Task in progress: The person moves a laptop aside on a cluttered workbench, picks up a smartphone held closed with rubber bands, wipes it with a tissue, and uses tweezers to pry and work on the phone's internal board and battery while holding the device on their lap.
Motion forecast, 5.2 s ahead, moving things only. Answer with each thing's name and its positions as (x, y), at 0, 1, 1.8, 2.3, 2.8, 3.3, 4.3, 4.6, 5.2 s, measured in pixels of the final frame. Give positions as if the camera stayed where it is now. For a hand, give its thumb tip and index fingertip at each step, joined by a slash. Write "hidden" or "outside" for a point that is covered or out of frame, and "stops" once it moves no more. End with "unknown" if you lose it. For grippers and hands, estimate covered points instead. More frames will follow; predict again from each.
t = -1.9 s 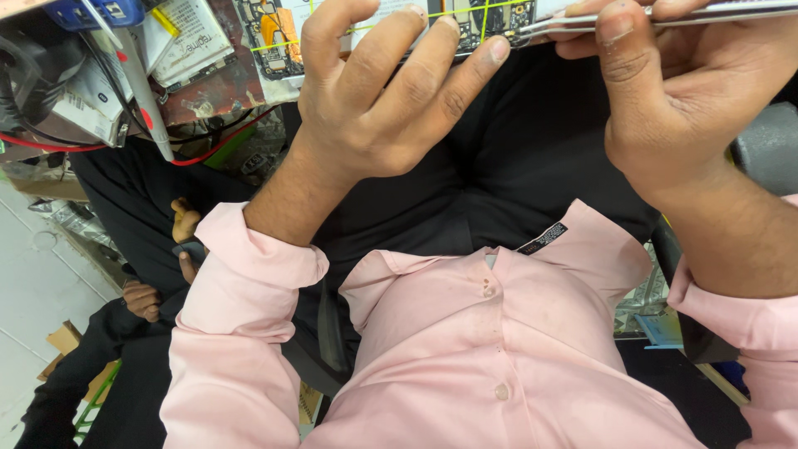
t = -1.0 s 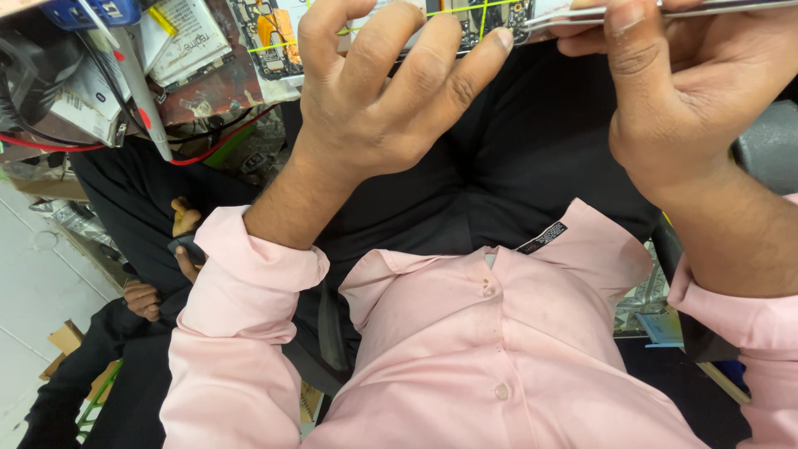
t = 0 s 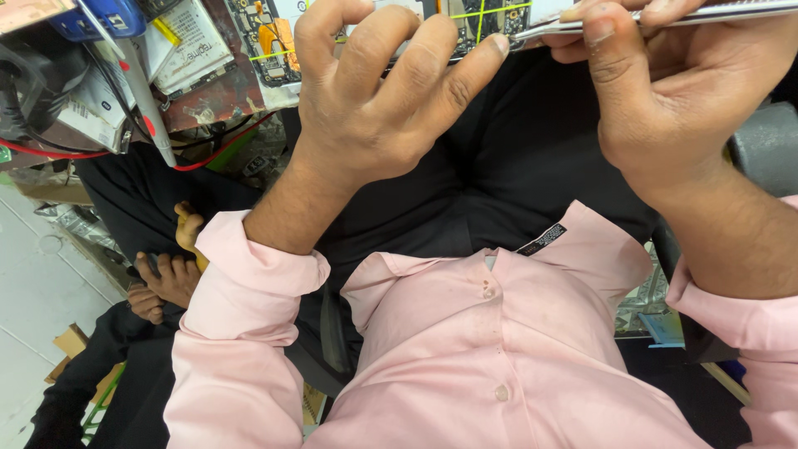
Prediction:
open smartphone with yellow rubber bands: (384, 10) (384, 23) (384, 31) (384, 22) (383, 18) (379, 19) (386, 6) stops
angled metal tweezers: (673, 16) (686, 31) (671, 29) (678, 29) (678, 43) (690, 24) (691, 32) (703, 19) (693, 31)
right hand: (595, 29)/(623, 34) (580, 23)/(600, 25) (583, 30)/(593, 25) (584, 27)/(592, 17) (589, 28)/(596, 14) (602, 31)/(601, 9) (621, 44)/(610, 9) (618, 39)/outside (610, 37)/outside

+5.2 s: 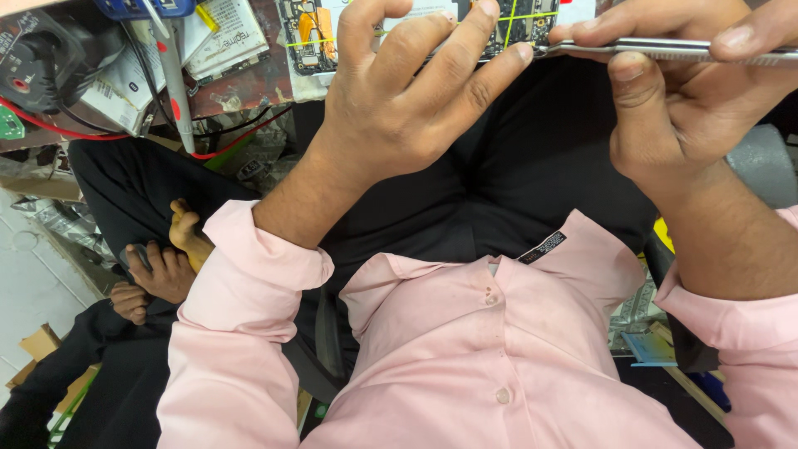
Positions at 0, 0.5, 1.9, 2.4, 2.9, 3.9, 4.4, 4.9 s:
angled metal tweezers: (698, 51) (702, 51) (696, 41) (687, 27) (687, 32) (680, 29) stops
right hand: (623, 53)/(635, 19) (616, 57)/(622, 21) (616, 54)/(604, 39) (620, 50)/(614, 38) (614, 45)/(615, 32) (613, 45)/(625, 34) (613, 43)/(627, 32) (614, 45)/(634, 33)

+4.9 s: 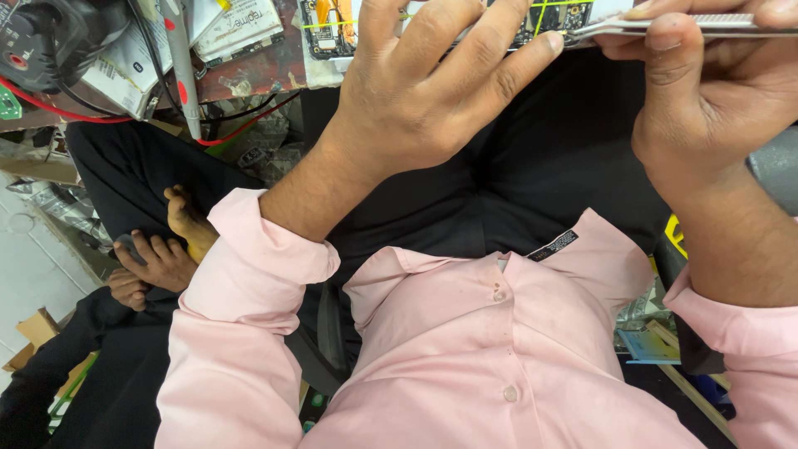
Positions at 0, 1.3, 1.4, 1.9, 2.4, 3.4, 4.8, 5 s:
open smartphone with yellow rubber bands: (441, 7) (441, 3) (441, 3) (441, 4) (441, 5) outside outside outside
angled metal tweezers: (718, 25) (720, 30) (720, 30) (718, 34) (716, 42) (733, 44) (750, 38) (749, 31)
left hand: (491, 79)/(532, 35) (488, 77)/(534, 35) (487, 77)/(534, 35) (489, 80)/(535, 38) (487, 84)/(530, 39) (493, 71)/(536, 33) (498, 59)/(534, 32) (502, 55)/(539, 28)
right hand: (647, 39)/(669, 26) (652, 37)/(698, 25) (653, 37)/(699, 25) (649, 37)/(701, 24) (650, 32)/(709, 22) (661, 35)/(736, 28) (627, 24)/(741, 12) (620, 25)/(739, 0)

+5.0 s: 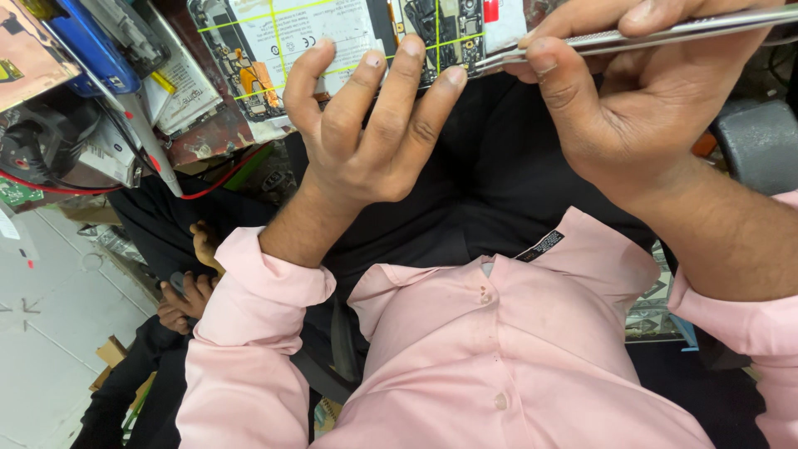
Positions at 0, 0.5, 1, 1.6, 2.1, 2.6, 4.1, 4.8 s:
angled metal tweezers: (655, 34) (639, 35) (636, 39) (642, 38) (636, 37) (636, 22) (623, 18) (641, 31)
right hand: (534, 41)/(633, 8) (528, 38)/(633, 5) (545, 40)/(640, 13) (559, 43)/(627, 10) (554, 42)/(625, 6) (539, 29)/outside (547, 28)/(631, 0) (539, 11)/outside

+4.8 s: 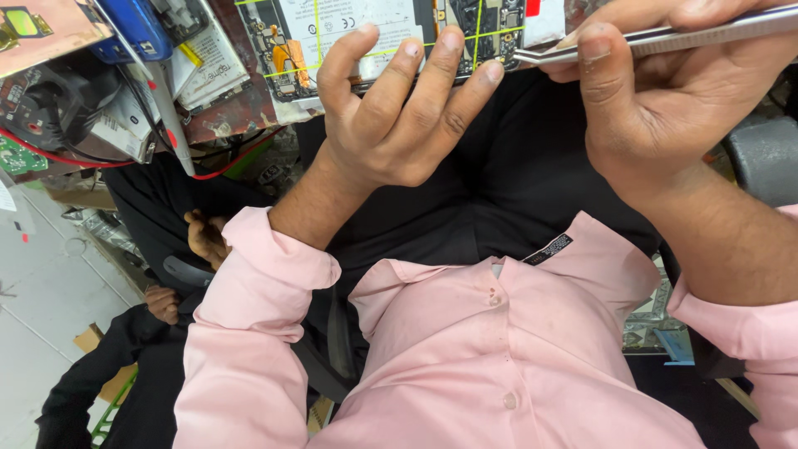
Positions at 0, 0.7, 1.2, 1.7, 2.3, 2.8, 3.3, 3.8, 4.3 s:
open smartphone with yellow rubber bands: (382, 24) (385, 25) (386, 2) (401, 22) (489, 176) (513, 314) (553, 304) (571, 282) (583, 302)
angled metal tweezers: (680, 36) (659, 73) (683, 63) (706, 227) (697, 234) (769, 292) (732, 278) (721, 260) (722, 267)
left hand: (472, 67)/(511, 40) (453, 87)/(484, 61) (452, 85)/outside (465, 57)/outside (575, 232)/(429, 94) (519, 325)/(502, 186) (515, 325)/(521, 292) (502, 305)/(524, 305) (495, 304)/(539, 320)
right hand: (580, 11)/outside (552, 97)/(606, 61) (533, 93)/(573, 68) (650, 163)/(671, 147) (586, 168)/(663, 175) (618, 265)/(695, 237) (667, 255)/(619, 233) (647, 221)/(608, 211) (643, 237)/(600, 222)

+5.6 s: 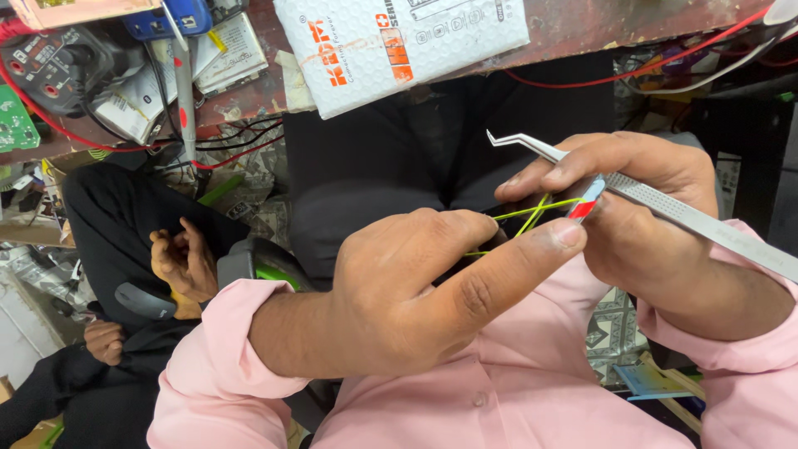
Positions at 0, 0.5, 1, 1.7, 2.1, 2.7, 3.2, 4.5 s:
open smartphone with yellow rubber bands: (574, 212) (565, 207) (562, 205) (564, 206) (567, 208) (524, 211) (505, 218) (498, 223)
angled metal tweezers: (655, 201) (640, 198) (646, 204) (647, 205) (648, 214) (633, 222) (596, 244) (576, 259)
left hand: (500, 270)/(559, 242) (490, 257)/(557, 235) (484, 246)/(547, 218) (475, 248)/(545, 217) (493, 250)/(549, 229) (500, 234)/(530, 198) (496, 224)/(507, 189) (488, 220)/(486, 202)
right hand: (596, 205)/(564, 190) (564, 191)/(552, 187) (583, 196)/(551, 181) (592, 197)/(553, 187) (591, 196)/(555, 183) (565, 186)/(551, 176) (529, 225)/(526, 186) (527, 231)/(519, 196)

